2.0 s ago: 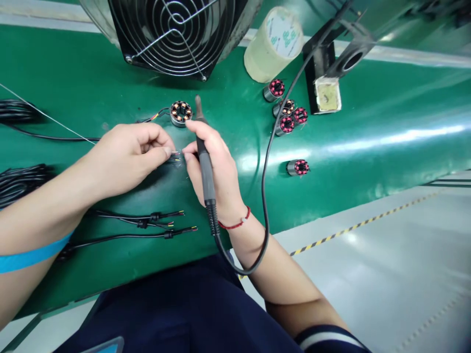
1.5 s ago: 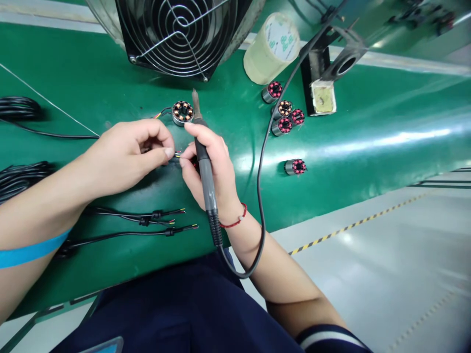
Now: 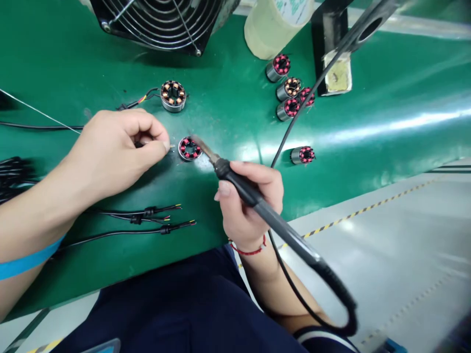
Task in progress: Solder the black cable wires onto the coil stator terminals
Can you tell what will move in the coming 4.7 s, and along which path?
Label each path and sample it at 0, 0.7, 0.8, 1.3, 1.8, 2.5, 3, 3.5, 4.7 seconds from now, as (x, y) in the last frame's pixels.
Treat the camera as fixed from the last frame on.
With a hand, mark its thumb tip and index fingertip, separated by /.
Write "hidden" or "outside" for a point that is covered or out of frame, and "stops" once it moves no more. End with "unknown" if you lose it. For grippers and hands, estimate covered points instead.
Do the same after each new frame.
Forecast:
soldering iron: (265, 211) (265, 207) (265, 207) (252, 187) (200, 157) (207, 158) (199, 168) (252, 187) (270, 214)
black cable: (16, 176) (41, 171) (41, 171) (32, 174) (15, 175) (5, 178) (11, 176) (18, 176) (41, 171)
right hand: (225, 183)/(228, 166) (218, 191)/(227, 173) (220, 190)/(226, 174) (218, 160)/(210, 135) (187, 143)/(169, 115) (177, 144)/(167, 111) (187, 152)/(168, 127) (211, 160)/(202, 135) (222, 185)/(225, 165)

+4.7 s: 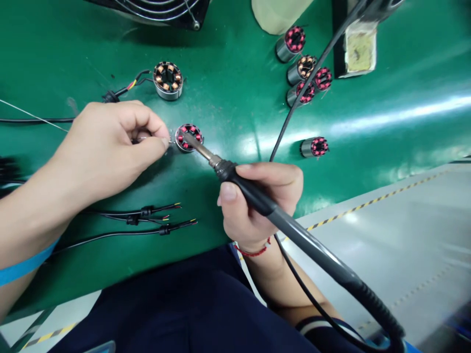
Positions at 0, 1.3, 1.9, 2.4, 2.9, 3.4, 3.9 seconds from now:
soldering iron: (283, 221) (198, 163) (186, 159) (230, 151) (212, 162) (211, 133) (224, 147)
pink coil stator: (189, 138) (182, 148) (171, 146) (164, 126) (6, 5) outside outside
copper coil stator: (168, 79) (168, 79) (168, 79) (162, 80) outside hidden hidden
black cable: (22, 122) (22, 122) (22, 122) (22, 122) hidden hidden outside
left hand: (166, 140)/(165, 150) (151, 141)/(145, 147) (167, 152)/(160, 162) (174, 134)/(164, 88) (39, 24)/(17, 0) unknown
right hand: (224, 185)/(229, 160) (188, 156)/(167, 104) (175, 140)/(151, 103) (212, 134)/(211, 92) (196, 147)/(178, 120) (204, 127)/(190, 109) (209, 130)/(190, 92)

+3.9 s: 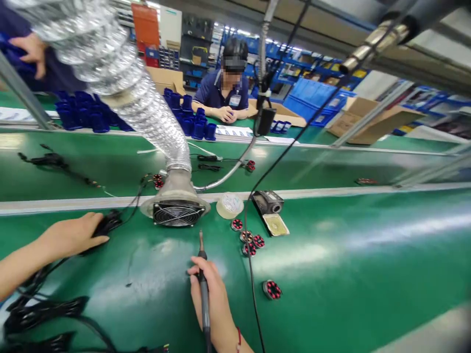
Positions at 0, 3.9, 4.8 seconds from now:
soldering iron: (205, 292) (231, 289) (201, 314)
black cable: (105, 226) (0, 227) (0, 227)
black cable: (109, 218) (6, 216) (6, 216)
black cable: hidden (71, 277) (80, 310)
black cable: hidden (67, 304) (78, 338)
left hand: (107, 232)/(102, 226) (121, 271)/(122, 262) (177, 290)/(175, 286)
right hand: (198, 277)/(190, 261) (219, 267)/(220, 254) (192, 295)/(184, 283)

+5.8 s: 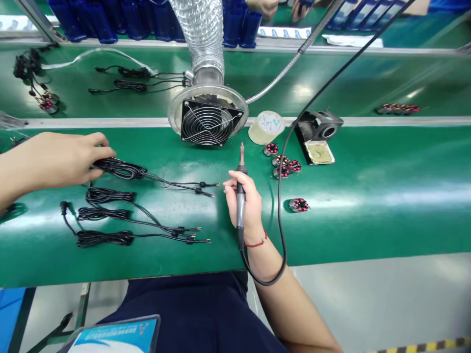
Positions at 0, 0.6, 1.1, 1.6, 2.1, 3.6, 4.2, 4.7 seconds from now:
soldering iron: (241, 203) (240, 201) (245, 199) (249, 200) (249, 200) (226, 196) (219, 194) (219, 196)
black cable: (116, 192) (107, 198) (105, 196) (105, 193) stops
black cable: (115, 195) (106, 198) stops
pink coil stator: (281, 172) (281, 172) (281, 172) (281, 172) (281, 172) (217, 183) (208, 185) (211, 187)
solder wire: (142, 94) (142, 94) (142, 94) (142, 94) (142, 94) (111, 140) (127, 146) (135, 157)
right hand: (228, 187)/(226, 175) (227, 188)/(225, 176) (233, 185)/(232, 173) (235, 186)/(234, 174) (236, 185)/(235, 172) (222, 189)/(211, 177) (205, 192)/(206, 174) (209, 190)/(206, 175)

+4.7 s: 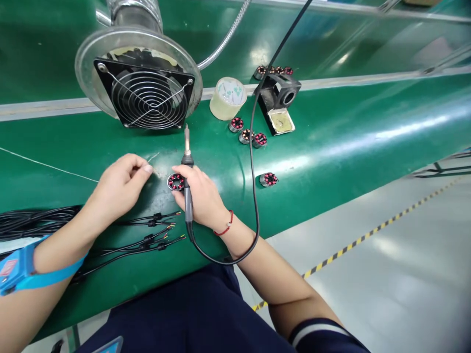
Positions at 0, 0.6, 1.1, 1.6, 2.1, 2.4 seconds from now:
soldering iron: (188, 191) (182, 189) (199, 185) (196, 185) (192, 189) (189, 189)
solder wire: (52, 167) (61, 160) (56, 132) (60, 144) outside outside
left hand: (153, 170)/(148, 176) (163, 181)/(159, 188) (152, 170)/(155, 174) (162, 179)/(164, 183) (168, 178)/(161, 192) (163, 189)/(161, 195)
right hand: (175, 187)/(167, 169) (172, 188)/(158, 177) (172, 186)/(185, 160) (168, 187)/(180, 161) (171, 187)/(175, 167) (170, 190)/(175, 170)

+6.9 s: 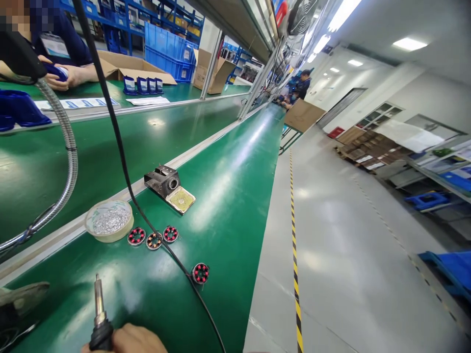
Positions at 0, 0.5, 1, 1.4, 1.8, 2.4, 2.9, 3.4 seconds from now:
bunch of coil stators: hidden hidden outside (129, 282) (135, 286) stops

